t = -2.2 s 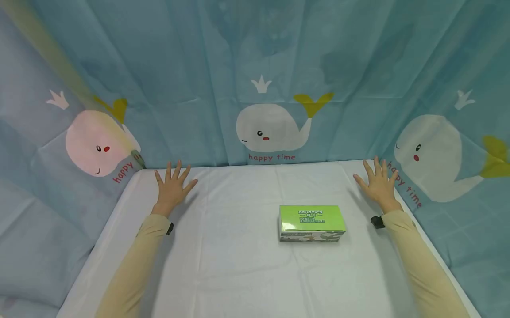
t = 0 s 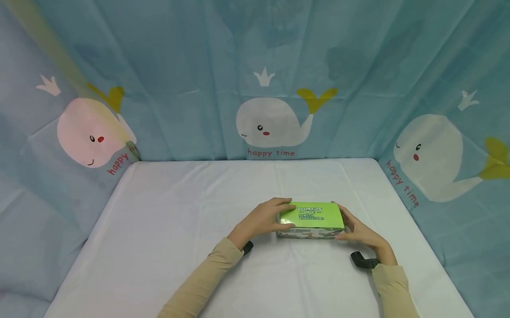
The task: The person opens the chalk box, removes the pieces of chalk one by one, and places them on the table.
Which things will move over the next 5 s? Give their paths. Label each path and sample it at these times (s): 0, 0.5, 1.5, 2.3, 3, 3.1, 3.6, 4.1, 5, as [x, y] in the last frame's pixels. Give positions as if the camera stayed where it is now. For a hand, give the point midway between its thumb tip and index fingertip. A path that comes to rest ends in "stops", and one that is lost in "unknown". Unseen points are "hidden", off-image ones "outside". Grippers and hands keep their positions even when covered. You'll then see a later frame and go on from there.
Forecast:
left hand: [291, 218] [293, 219] [291, 219] [293, 210] [285, 182] [285, 184] [281, 195] [276, 187] [278, 194]

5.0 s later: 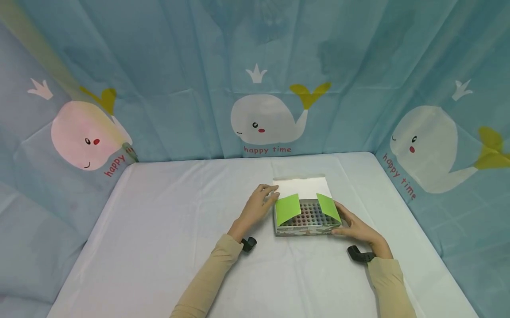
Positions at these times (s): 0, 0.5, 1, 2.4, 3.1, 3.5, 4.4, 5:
left hand: [274, 191] [292, 205] [279, 198] [271, 215] [271, 222] [270, 221] [275, 216] [287, 205]
right hand: [327, 217] [328, 209] [337, 202] [339, 211] [337, 221] [338, 220] [305, 208] [303, 210]

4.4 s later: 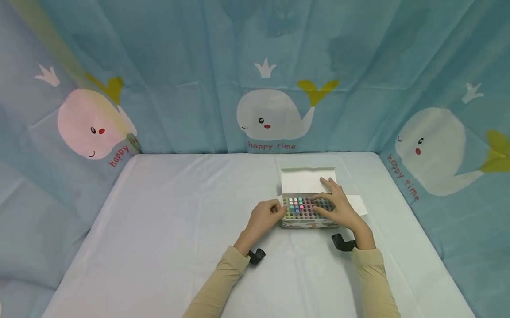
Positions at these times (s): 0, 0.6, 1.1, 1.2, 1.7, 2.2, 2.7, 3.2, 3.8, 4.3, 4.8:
light green chalk stick: [300, 199] [300, 199] [300, 199] [300, 199] [301, 199] [300, 193] [283, 192] [261, 202] [246, 216] stops
left hand: [278, 213] [291, 202] [296, 199] [296, 200] [298, 199] [296, 188] [277, 184] [254, 192] [241, 203] [241, 207] [241, 208]

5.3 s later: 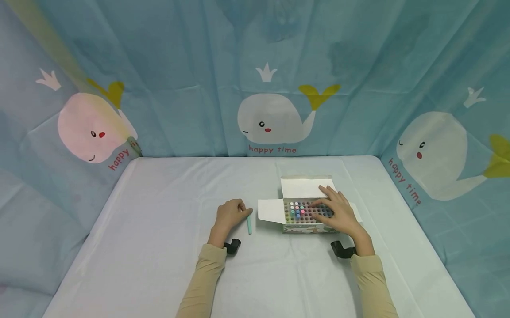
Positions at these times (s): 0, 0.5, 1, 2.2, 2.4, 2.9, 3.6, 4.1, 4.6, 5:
pink chalk stick: [302, 211] [302, 211] [302, 211] [302, 211] [302, 211] [302, 211] [303, 212] [304, 207] [298, 203] [286, 202]
left hand: [242, 213] [242, 210] [255, 198] [273, 207] [279, 211] [297, 216] [298, 213] [301, 207] [295, 200] [282, 195]

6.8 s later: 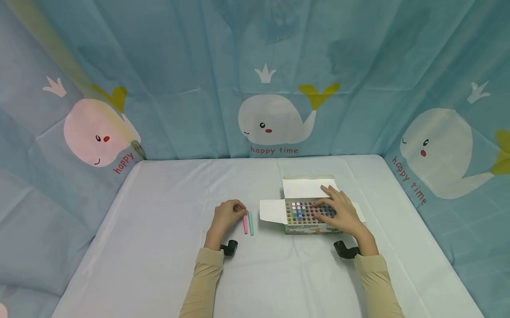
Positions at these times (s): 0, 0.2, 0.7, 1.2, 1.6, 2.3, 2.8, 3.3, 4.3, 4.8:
teal green chalk stick: [304, 208] [304, 208] [304, 208] [304, 208] [304, 208] [304, 208] [304, 208] [306, 206] [295, 199] [276, 204]
left hand: [241, 211] [241, 212] [241, 211] [247, 203] [265, 201] [297, 209] [299, 210] [300, 206] [291, 193] [272, 194]

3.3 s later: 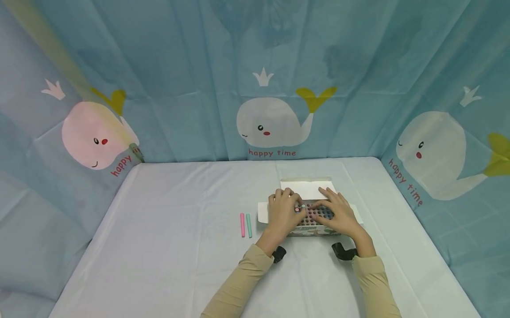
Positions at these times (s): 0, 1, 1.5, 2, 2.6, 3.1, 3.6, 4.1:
teal green chalk stick: [304, 208] [293, 201] [274, 206] [256, 210] [240, 218] [236, 224] stops
left hand: [298, 207] [289, 195] [271, 196] [253, 198] [236, 202] [231, 212] [230, 215] [231, 217]

